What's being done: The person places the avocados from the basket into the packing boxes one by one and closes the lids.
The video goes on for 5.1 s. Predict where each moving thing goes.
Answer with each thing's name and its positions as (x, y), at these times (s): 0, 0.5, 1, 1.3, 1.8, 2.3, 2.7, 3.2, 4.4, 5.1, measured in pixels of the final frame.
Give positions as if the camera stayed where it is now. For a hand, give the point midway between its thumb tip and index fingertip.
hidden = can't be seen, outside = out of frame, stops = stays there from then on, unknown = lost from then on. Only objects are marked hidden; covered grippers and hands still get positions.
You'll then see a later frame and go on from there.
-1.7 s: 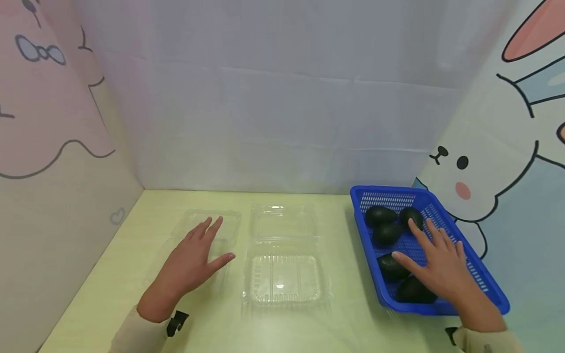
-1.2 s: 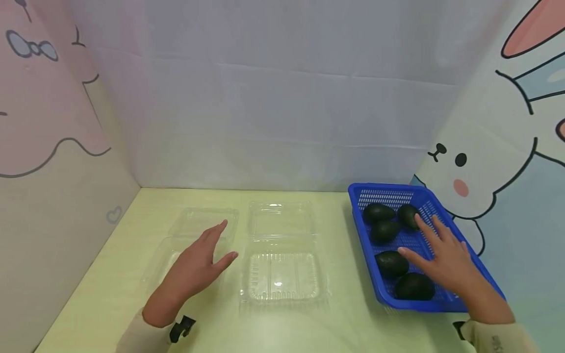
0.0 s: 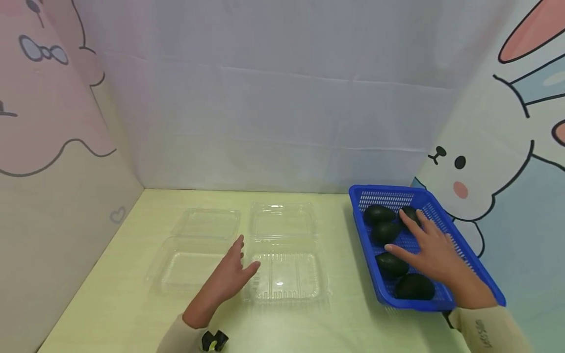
dark green avocado: (392, 265) (392, 265) (392, 265) (392, 265) (388, 266) (388, 265) (397, 250) (403, 238) (348, 226) (311, 240)
left hand: (248, 249) (246, 246) (249, 241) (251, 238) stops
right hand: (393, 229) (387, 236) (378, 253) (378, 258) (377, 264) (379, 263) (389, 251) (393, 237) (342, 227) (306, 244)

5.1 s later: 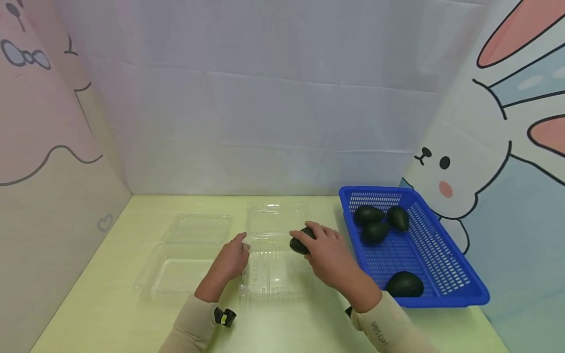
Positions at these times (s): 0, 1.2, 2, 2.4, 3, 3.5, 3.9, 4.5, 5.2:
dark green avocado: (303, 241) (293, 252) (294, 255) stops
right hand: (298, 246) (288, 257) (289, 260) (306, 256) (367, 245) (379, 259) (384, 267) (385, 278) (387, 287)

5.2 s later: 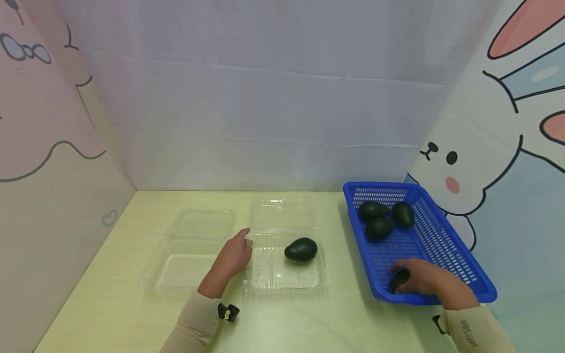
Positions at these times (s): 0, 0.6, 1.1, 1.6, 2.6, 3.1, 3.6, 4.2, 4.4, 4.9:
dark green avocado: (402, 279) (401, 280) (401, 280) (402, 273) (398, 237) (378, 226) (340, 227) (311, 239) (301, 244) (288, 260)
right hand: (391, 284) (392, 286) (391, 283) (392, 274) (385, 239) (366, 231) (329, 232) (298, 249) (290, 255) (278, 269)

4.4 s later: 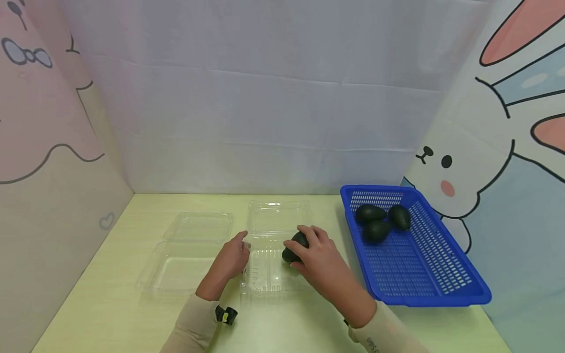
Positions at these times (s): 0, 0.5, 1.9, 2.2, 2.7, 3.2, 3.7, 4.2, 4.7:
dark green avocado: (298, 246) (285, 262) (281, 273) stops
right hand: (287, 256) (275, 270) (275, 278) (276, 277) (285, 268) (311, 244) (338, 229) (362, 214) (376, 205)

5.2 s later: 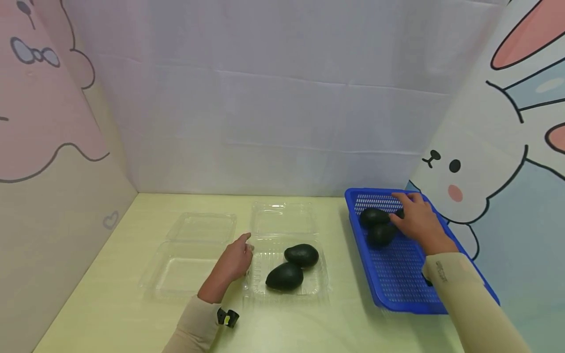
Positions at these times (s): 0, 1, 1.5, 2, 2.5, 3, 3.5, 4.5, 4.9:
dark green avocado: (401, 215) (401, 215) (400, 217) (399, 216) (399, 218) (399, 220) (400, 222) (397, 207) (376, 203)
right hand: (391, 205) (398, 207) (399, 209) (398, 208) (397, 216) (396, 220) (397, 223) (390, 206) (367, 202)

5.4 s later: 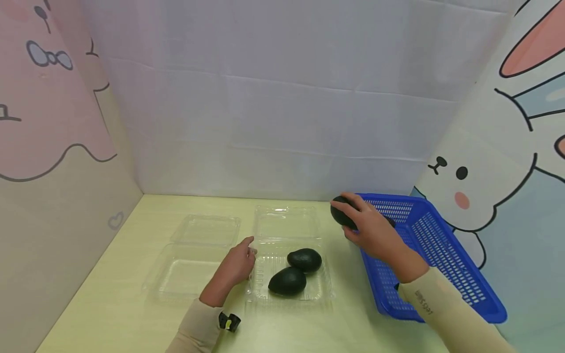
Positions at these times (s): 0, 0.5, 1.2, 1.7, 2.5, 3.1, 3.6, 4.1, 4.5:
dark green avocado: (345, 213) (325, 221) (295, 242) (286, 251) (262, 275) stops
right hand: (336, 216) (315, 225) (287, 249) (279, 256) (284, 253) (288, 252) (293, 248) (298, 240) (303, 234)

